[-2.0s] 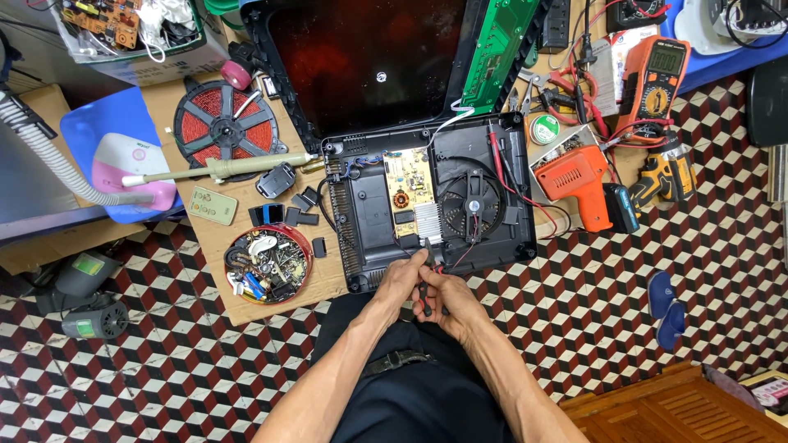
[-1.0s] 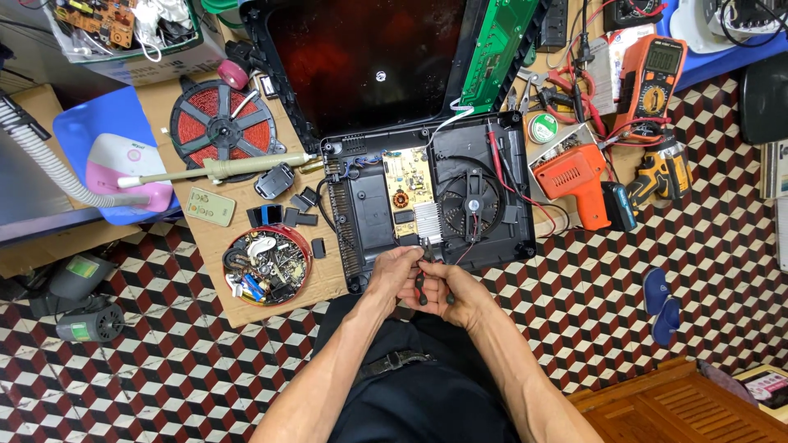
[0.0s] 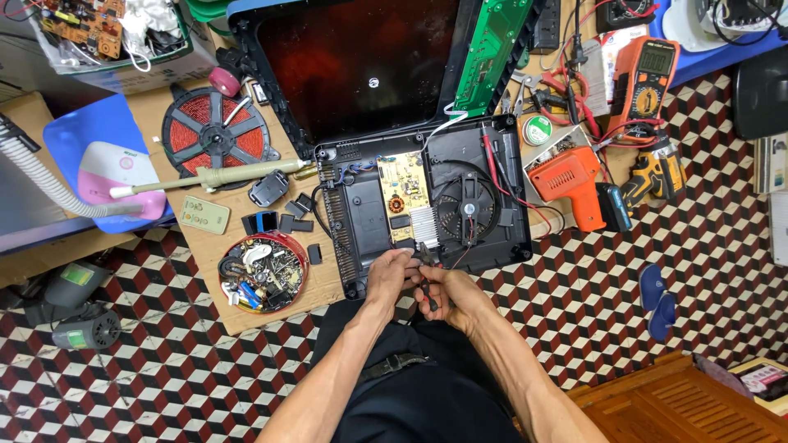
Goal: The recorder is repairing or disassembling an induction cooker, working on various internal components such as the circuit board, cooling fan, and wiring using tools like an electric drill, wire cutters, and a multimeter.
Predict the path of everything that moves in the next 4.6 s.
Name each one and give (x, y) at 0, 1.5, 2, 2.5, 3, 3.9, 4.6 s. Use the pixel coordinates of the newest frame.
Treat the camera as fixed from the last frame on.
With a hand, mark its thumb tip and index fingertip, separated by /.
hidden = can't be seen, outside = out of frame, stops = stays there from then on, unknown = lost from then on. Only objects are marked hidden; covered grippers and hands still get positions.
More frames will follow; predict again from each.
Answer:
red and black wire cutters: (428, 281) (426, 280) (429, 271) (435, 273) (464, 285) (438, 283) (440, 303)
right hand: (425, 266)/(415, 281) (431, 271)/(421, 285) (428, 261)/(431, 276) (432, 262)/(432, 276) (456, 272)/(454, 289) (431, 275)/(436, 293) (441, 292)/(439, 311)

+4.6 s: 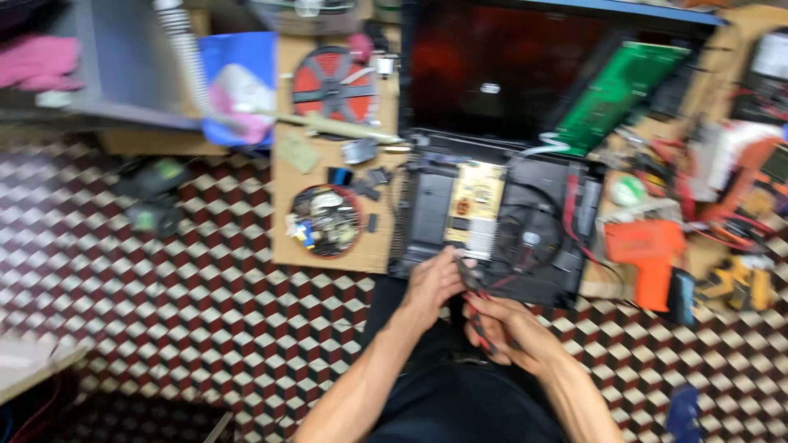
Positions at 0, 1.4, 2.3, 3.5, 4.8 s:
red and black wire cutters: (475, 302) (623, 268) (590, 223) stops
tiny electronic component: hidden hidden (337, 236) (355, 261) (361, 264)
left hand: (445, 251)/(453, 257) (402, 261)/(408, 253) (300, 272)/(302, 273) (319, 223)/(324, 225) (337, 233)/(340, 236)
right hand: (476, 296)/(468, 314) (603, 282)/(624, 274) (342, 243)/(341, 234) (363, 264)/(357, 259) (369, 266)/(363, 263)

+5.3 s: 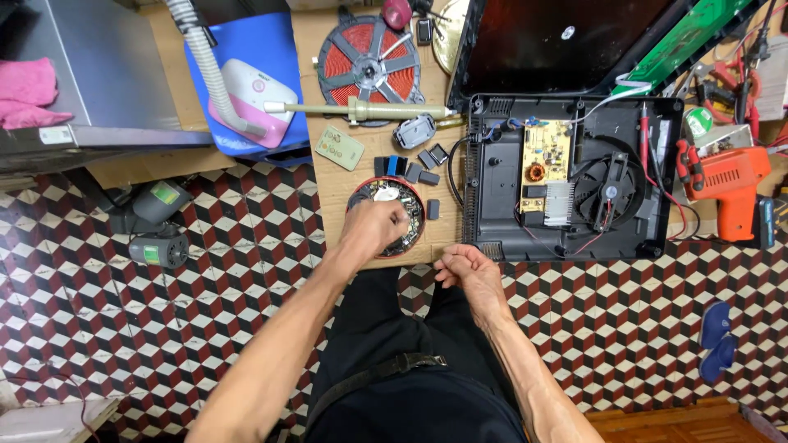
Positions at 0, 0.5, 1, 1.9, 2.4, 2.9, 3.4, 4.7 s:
tiny electronic component: (441, 255) (417, 232) (411, 233) (457, 238) (480, 240) (479, 246) (463, 248) (448, 287)
small metal spare part: (399, 220) (397, 232) (384, 230) (451, 236) (473, 243) (473, 249) (457, 248) hidden
left hand: (402, 224)/(400, 225) (382, 237)/(396, 222) (363, 227)/(378, 223) (441, 231)/(451, 237) (458, 240)/(475, 250) (466, 250)/(476, 252) (447, 247)/(457, 251) (418, 242)/(403, 182)
right hand: (449, 255)/(443, 252) (428, 236)/(418, 232) (419, 232)/(412, 235) (464, 257)/(463, 238) (487, 254)/(485, 236) (484, 261)/(485, 243) (467, 264)/(471, 245) (454, 284)/(452, 283)

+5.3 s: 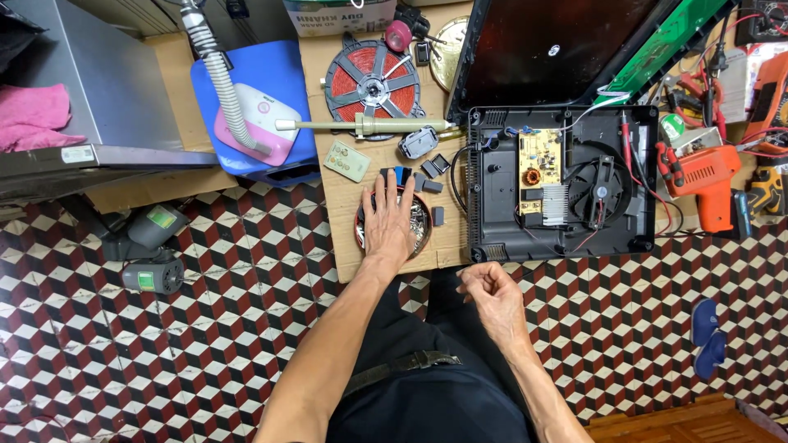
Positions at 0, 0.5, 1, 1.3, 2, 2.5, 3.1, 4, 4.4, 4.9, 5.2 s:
tiny electronic component: (461, 278) (459, 278) (458, 280) (466, 281) (449, 275) (435, 272) (437, 270) (438, 260) (441, 256) (453, 253) (451, 256)
left hand: (408, 235)/(409, 177) (395, 215)/(408, 173) (417, 231)/(417, 225) (415, 228)/(415, 228) (397, 227)/(402, 218) (392, 229)/(404, 234) (394, 229)/(404, 231) (386, 226)/(398, 229) (392, 232)/(399, 228) (391, 243)/(398, 237) (407, 237)/(409, 231)
right hand: (467, 276)/(464, 275) (464, 278)/(461, 278) (464, 280)/(461, 279) (471, 282)/(468, 281) (459, 275)/(455, 275) (447, 270)/(441, 272) (449, 267)/(441, 265) (449, 262)/(439, 260) (452, 260)/(446, 254) (462, 256)/(457, 252) (460, 256)/(456, 258)

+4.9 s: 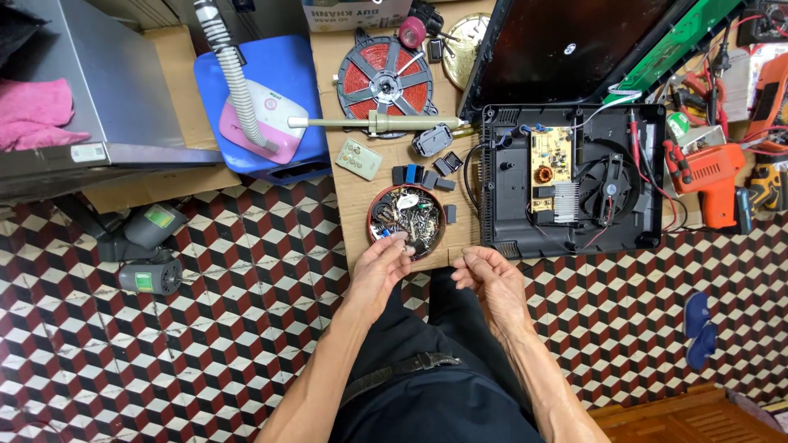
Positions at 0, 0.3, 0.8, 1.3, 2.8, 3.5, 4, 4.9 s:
tiny electronic component: (462, 252) (460, 255) (473, 255) (471, 254) (473, 269) (477, 269) (458, 257) (484, 247)
small metal spare part: hidden hidden hidden hidden hidden hidden (409, 220) (476, 249)
left hand: (399, 243)/(405, 237) (415, 237)/(417, 231) (413, 243)/(421, 243) (394, 234)/(400, 237) (412, 228)/(415, 230) (416, 235)/(416, 233) (412, 225)/(406, 226) (471, 249)/(474, 252)
right hand: (472, 256)/(466, 251) (469, 255)/(465, 257) (482, 258)/(474, 258) (480, 257)/(471, 255) (483, 273)/(473, 269) (485, 273)/(476, 271) (464, 260)/(457, 258) (490, 258)/(488, 243)

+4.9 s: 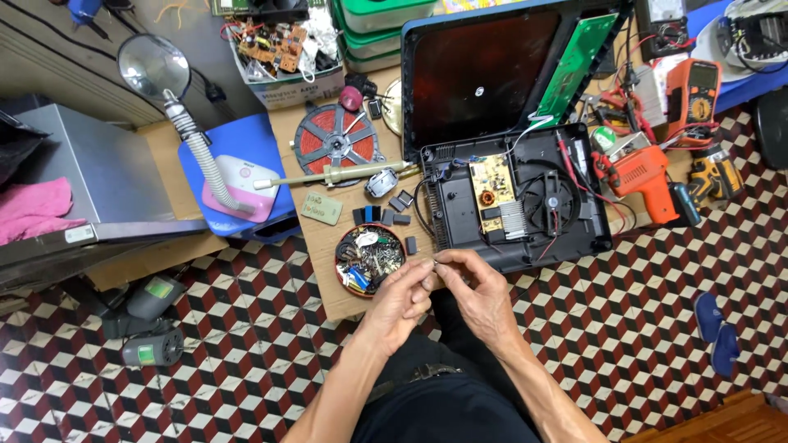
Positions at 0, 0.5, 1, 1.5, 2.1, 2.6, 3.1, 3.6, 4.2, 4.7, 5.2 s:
tiny electronic component: (436, 262) (514, 235) (575, 217) (581, 210) (565, 208) (564, 202) (568, 203) (503, 235) (413, 272) (428, 261) hidden
small metal spare part: (431, 265) (512, 235) (564, 218) (568, 212) (564, 208) (568, 205) (575, 206) hidden hidden hidden hidden
left hand: (426, 265)/(430, 268) (511, 244)/(515, 240) (560, 219)/(563, 221) (559, 215)/(569, 221) (559, 213)/(564, 215) (569, 212)/(569, 210) (581, 211)/(573, 204) (456, 265)/(456, 258) (378, 286)/(393, 274) (408, 256)/(415, 248) (486, 234)/(490, 231)
right hand: (442, 270)/(440, 258) (523, 244)/(521, 232) (584, 227)/(585, 208) (590, 218)/(591, 205) (576, 214)/(565, 205) (574, 210)/(565, 199) (577, 210)/(569, 197) (512, 239)/(502, 235) (423, 276)/(412, 258) (436, 268)/(434, 254) (551, 231)/(550, 211)

